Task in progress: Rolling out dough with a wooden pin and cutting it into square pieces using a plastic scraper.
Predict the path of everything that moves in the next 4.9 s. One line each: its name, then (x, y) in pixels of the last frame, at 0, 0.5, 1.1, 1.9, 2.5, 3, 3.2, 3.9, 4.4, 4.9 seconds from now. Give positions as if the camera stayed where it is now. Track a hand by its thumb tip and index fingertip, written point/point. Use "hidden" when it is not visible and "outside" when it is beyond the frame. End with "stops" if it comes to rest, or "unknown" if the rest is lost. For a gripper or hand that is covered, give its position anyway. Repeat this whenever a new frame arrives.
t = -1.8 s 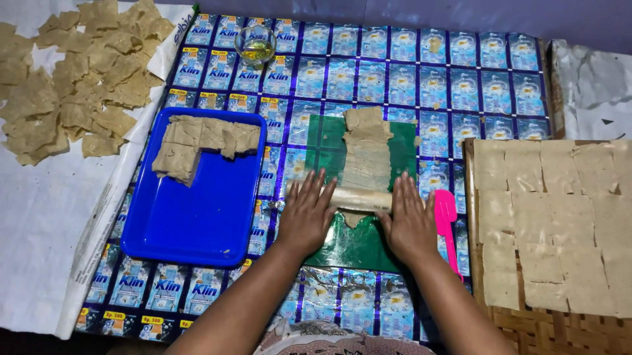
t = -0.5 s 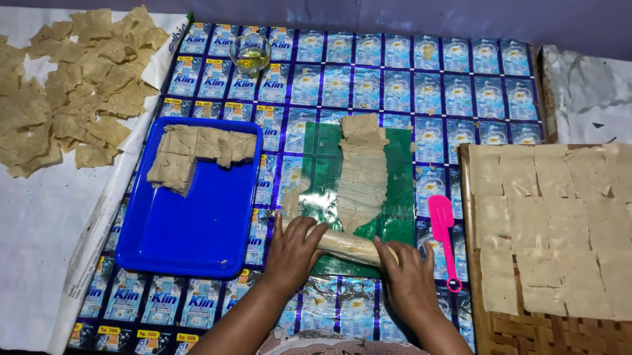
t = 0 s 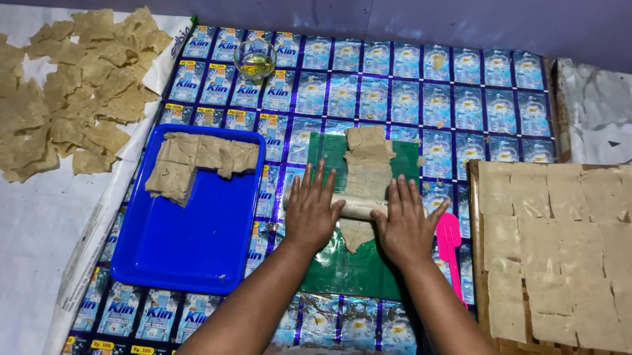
wooden rolling pin: (355, 208) (354, 160) (363, 195) (294, 171) (296, 171) (295, 171) (296, 170) (295, 169) (295, 172) (296, 174)
pink plastic scraper: (451, 252) (451, 252) (451, 252) (443, 238) (445, 171) (426, 168) (416, 167) (381, 164) (433, 216) (426, 225)
left hand: (343, 201)/(331, 169) (340, 113)/(326, 89) (346, 197)/(331, 164) (301, 221)/(297, 195) stops
right hand: (377, 210)/(395, 181) (380, 120)/(391, 95) (400, 200)/(410, 172) (433, 250)/(456, 239) (431, 175)/(428, 171) (411, 174)/(410, 169) (402, 173)/(401, 167) (361, 172)/(363, 166) (416, 223)/(419, 219) (411, 237)/(408, 228)

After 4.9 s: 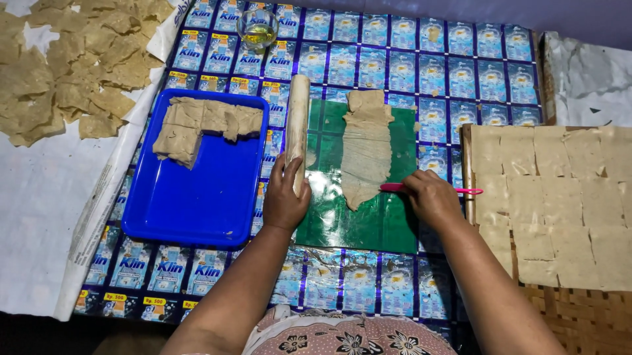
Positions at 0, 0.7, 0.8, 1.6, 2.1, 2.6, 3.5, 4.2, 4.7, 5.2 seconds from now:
pink plastic scraper: (420, 189) (378, 184) (373, 185) (354, 219) (389, 105) (416, 160) (385, 204) (387, 176) (387, 168) (356, 209)
right hand: (407, 193)/(404, 185) (363, 189)/(365, 185) (357, 190)/(360, 185) (348, 216)/(358, 216) (387, 119)/(393, 108) (415, 166)/(421, 165) (382, 214)/(391, 213) (384, 181)/(393, 183) (384, 172)/(393, 172) (354, 218)/(363, 217)

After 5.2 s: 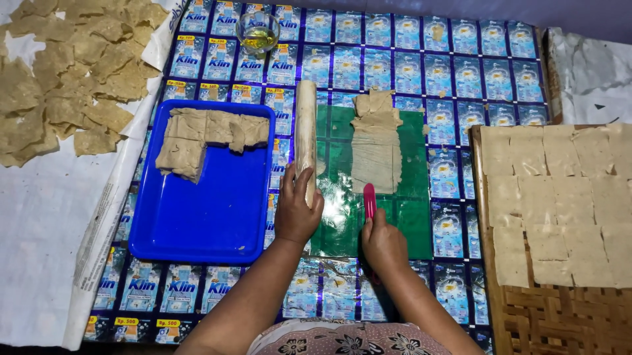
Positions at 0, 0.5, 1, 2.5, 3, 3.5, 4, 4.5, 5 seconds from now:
pink plastic scraper: (370, 211) (369, 203) (369, 182) (413, 151) (420, 140) (405, 203) (381, 214) (378, 205) (377, 173)
right hand: (368, 220)/(376, 219) (366, 210)/(374, 210) (366, 188)/(375, 188) (425, 162)/(411, 147) (415, 140)/(414, 150) (414, 214)/(413, 204) (387, 225)/(375, 207) (385, 214)/(372, 196) (384, 178)/(372, 165)

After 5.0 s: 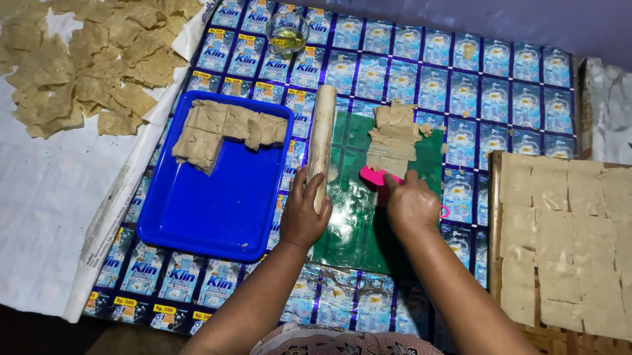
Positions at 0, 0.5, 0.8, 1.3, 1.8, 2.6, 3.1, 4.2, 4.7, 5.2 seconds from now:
pink plastic scraper: (392, 184) (421, 138) (409, 163) (410, 139) (453, 149) (420, 159) (430, 168) (402, 197) (433, 204) (445, 203)
beige dough sheet: (393, 142) (393, 142) (393, 142) (394, 129) (399, 121) stops
rectangular dough piece: (390, 181) (390, 181) (390, 181) (390, 181) (390, 181) (390, 181) (390, 181) (372, 191) (376, 205) (413, 243)
left hand: (327, 198)/(322, 174) (327, 198)/(322, 173) (327, 198)/(322, 173) (325, 195)/(321, 171) (326, 195)/(321, 170) (328, 193)/(323, 169) (327, 194)/(323, 169) (353, 167)/(379, 173) (345, 182)/(368, 190) (414, 200)/(417, 225)
right hand: (398, 191)/(387, 176) (422, 137)/(425, 132) (423, 162)/(421, 157) (419, 140)/(419, 138) (466, 151)/(468, 148) (426, 159)/(431, 160) (438, 168)/(444, 170) (421, 210)/(414, 188) (439, 223)/(449, 205) (464, 237)/(422, 234)

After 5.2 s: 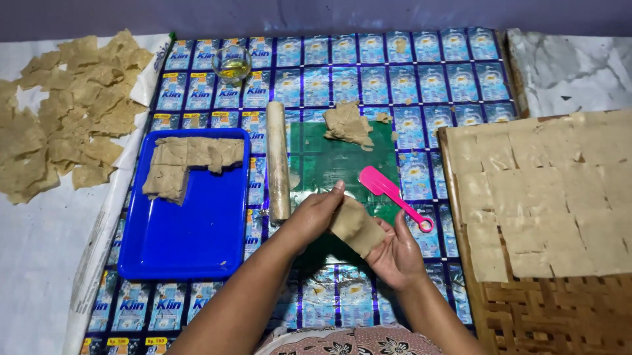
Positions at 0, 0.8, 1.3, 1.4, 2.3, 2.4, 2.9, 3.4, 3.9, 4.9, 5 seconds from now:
pink plastic scraper: (393, 196) (393, 196) (393, 196) (393, 196) (393, 196) (393, 196) (393, 196) (393, 196) (393, 196) (415, 168) (414, 162)
rectangular dough piece: (357, 227) (593, 279) outside outside outside outside outside outside outside hidden hidden
left hand: (342, 185)/(356, 209) (451, 230)/(454, 221) (435, 229)/(438, 217) (435, 229)/(437, 216) (440, 232)/(441, 218) (441, 232)/(442, 219) (441, 233)/(442, 218) (441, 232)/(442, 219) (437, 230)/(439, 217) (343, 228)/(345, 211) (336, 218)/(338, 201)
right hand: (402, 211)/(365, 217) outside/(603, 262) outside outside outside outside outside outside outside (420, 178)/(421, 175) (418, 167)/(422, 166)

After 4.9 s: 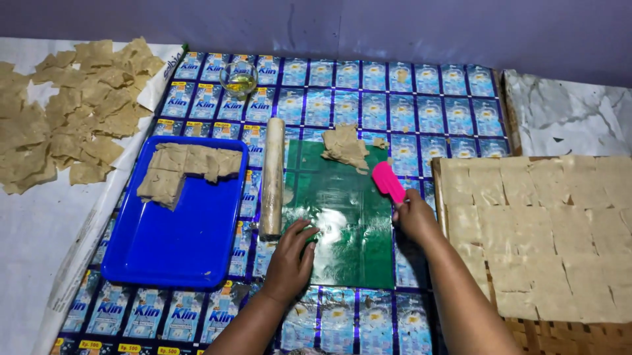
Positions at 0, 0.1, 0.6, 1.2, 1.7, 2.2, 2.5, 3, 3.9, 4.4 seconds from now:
wooden rolling pin: (273, 177) (273, 177) (273, 177) (273, 177) (273, 177) (273, 177) (270, 171) (334, 187) (342, 175) (344, 181)
pink plastic scraper: (397, 193) (398, 186) (361, 143) (373, 180) (377, 180) (369, 189) (344, 246) (339, 267) stops
beige dough sheet: (346, 147) (346, 147) (337, 153) (332, 194) (343, 174) (344, 170) stops
left hand: (313, 246)/(317, 230) (307, 236)/(311, 220) (289, 204)/(292, 188) (343, 222)/(327, 173) (334, 184)/(348, 152) (352, 184)/(345, 146) (290, 192)/(261, 160) (304, 210)/(309, 175) (314, 151)/(309, 141) (317, 161)/(312, 141)
right hand: (400, 203)/(402, 200) (400, 192)/(404, 192) (368, 151)/(361, 150) (384, 195)/(374, 176) (387, 196)/(379, 175) (377, 206)/(370, 186) (359, 265)/(345, 241) (368, 160)/(368, 143) (370, 156)/(374, 157) (372, 168)/(382, 147)

